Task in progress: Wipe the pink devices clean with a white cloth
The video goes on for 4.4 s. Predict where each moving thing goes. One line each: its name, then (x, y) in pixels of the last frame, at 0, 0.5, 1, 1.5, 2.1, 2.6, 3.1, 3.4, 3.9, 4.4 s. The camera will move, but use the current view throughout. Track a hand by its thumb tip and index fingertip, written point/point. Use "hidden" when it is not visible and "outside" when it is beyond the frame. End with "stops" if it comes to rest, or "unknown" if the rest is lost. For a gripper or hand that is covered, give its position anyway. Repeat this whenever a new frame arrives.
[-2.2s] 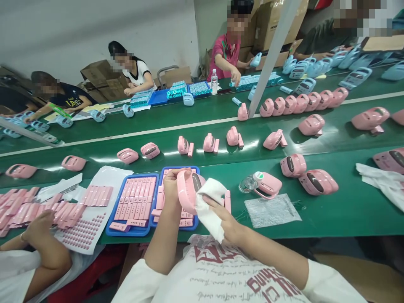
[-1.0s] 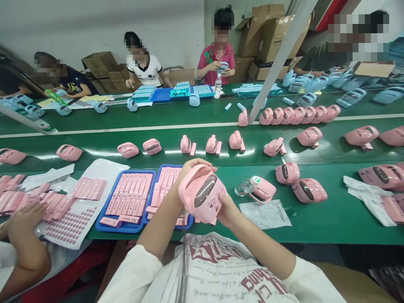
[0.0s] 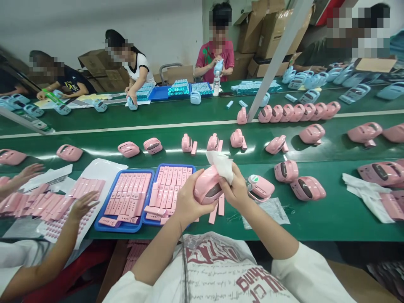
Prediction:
white wiping cloth: (221, 165) (230, 172) (246, 166) (210, 189) (218, 191) (232, 172) (223, 176) (227, 167) (222, 195) (228, 212)
pink device with handle: (209, 185) (213, 186) (197, 171) (209, 169) (203, 182) (214, 179) (204, 173) (211, 180) (195, 172) (179, 141)
left hand: (215, 201)/(205, 171) (216, 203)/(209, 179) (184, 167)/(191, 166) (193, 175)/(201, 181) (190, 183)/(203, 178) (202, 176)/(205, 167) (194, 171)/(208, 168) (197, 175)/(208, 172) (184, 168)/(188, 165) (185, 143)/(181, 140)
right hand: (219, 180)/(212, 168) (226, 181)/(220, 175) (253, 166)/(245, 158) (196, 197)/(198, 188) (210, 193)/(217, 158) (230, 158)/(221, 160) (206, 196)/(200, 184) (227, 164)/(221, 157) (225, 181)/(220, 182) (229, 211)/(228, 208)

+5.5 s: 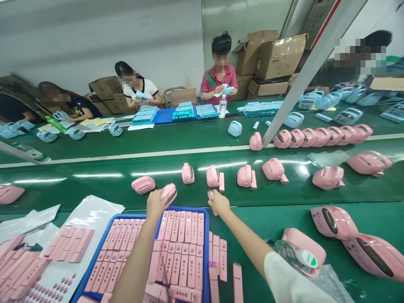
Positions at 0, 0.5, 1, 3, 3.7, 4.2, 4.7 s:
white wiping cloth: (211, 196) (209, 213) (326, 269) hidden (292, 234) outside outside
pink device with handle: (168, 194) (165, 259) outside (251, 301) outside outside outside
clear plastic bottle: (293, 254) (293, 254) (293, 254) hidden (301, 255) (291, 254) (291, 254)
small pink stick: (213, 204) (207, 182) stops
left hand: (165, 195)/(165, 194) (159, 258)/(157, 251) (205, 293)/(202, 277) outside/(238, 282) outside outside outside/(200, 302)
right hand: (210, 200)/(211, 194) (208, 198)/(205, 204) (351, 270)/(317, 246) unknown

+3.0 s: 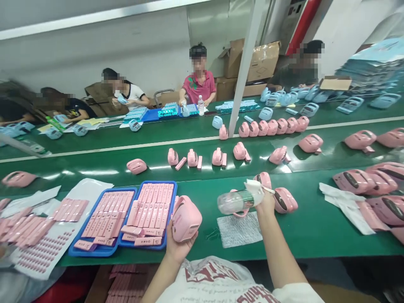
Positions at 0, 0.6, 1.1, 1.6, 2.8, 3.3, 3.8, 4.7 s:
white wiping cloth: hidden (218, 182) (179, 213) (157, 206) (162, 212) (187, 194) (167, 199) (183, 192)
pink device with handle: (186, 219) (197, 226) (167, 227) (153, 217) (165, 224) (155, 203) (163, 200) (173, 206)
left hand: (173, 218)/(183, 214) (206, 244)/(188, 219) (183, 237)/(166, 217) (163, 230)/(148, 210) (164, 233)/(163, 234) (152, 214)/(149, 198) (148, 201)/(164, 197) (156, 202)/(167, 195)

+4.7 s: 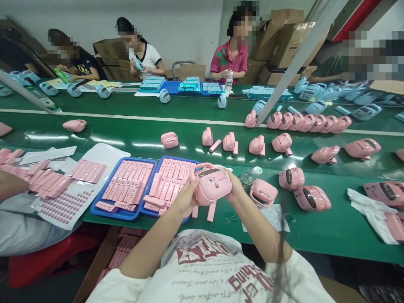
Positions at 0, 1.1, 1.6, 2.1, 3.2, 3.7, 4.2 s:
white wiping cloth: (226, 171) hidden (206, 163) (205, 158) (197, 193) (208, 198) (216, 203)
pink device with handle: (211, 183) (186, 128) (191, 135) stops
pink device with handle: (169, 140) (169, 140) (169, 136) (174, 144) (183, 194) (196, 205) (205, 189)
small pink stick: (211, 211) hidden (204, 155) (200, 140) stops
left hand: (199, 176)/(204, 171) (190, 132)/(188, 130) (181, 136)/(180, 130) (164, 146)/(170, 144) (188, 178)/(184, 175) (204, 180)/(201, 172) (206, 201)/(194, 181)

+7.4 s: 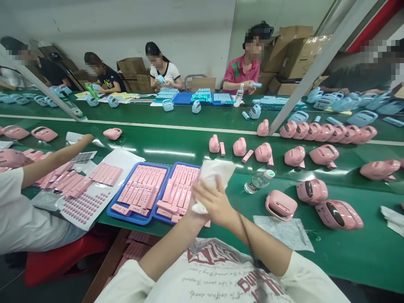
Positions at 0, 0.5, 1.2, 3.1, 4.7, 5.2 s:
white wiping cloth: (215, 178) (230, 174) (224, 186) (219, 197) (273, 218) (264, 214)
pink device with handle: (207, 184) (216, 183) (213, 190) hidden (203, 146) (203, 146)
pink device with handle: (281, 205) (281, 205) (281, 205) (281, 205) (280, 206) (255, 209)
small pink stick: (217, 203) (217, 203) hidden (218, 198) (210, 149) (210, 149)
right hand: (203, 197)/(194, 185) (234, 159)/(218, 152) (213, 177)/(207, 168) (217, 200)/(221, 190) (272, 218)/(273, 218) (260, 213)/(267, 218)

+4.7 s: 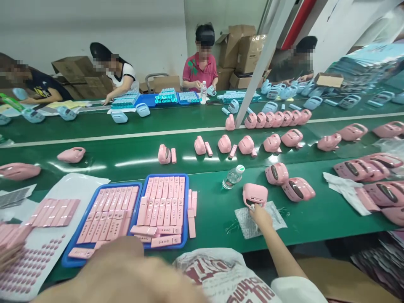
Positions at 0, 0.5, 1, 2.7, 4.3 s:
white wiping cloth: (252, 208) (242, 209) (226, 225) (239, 167) (281, 170)
pink device with handle: (255, 195) (234, 208) (213, 211) (211, 215) (211, 215)
clear plastic bottle: (233, 177) (233, 177) (233, 177) (231, 178) (254, 175)
small pink stick: hidden hidden hidden (164, 220) (160, 232)
right hand: (251, 209)/(252, 208) (240, 209)/(245, 212) (216, 207)/(222, 213) (237, 169)/(235, 165) (274, 167)/(270, 160)

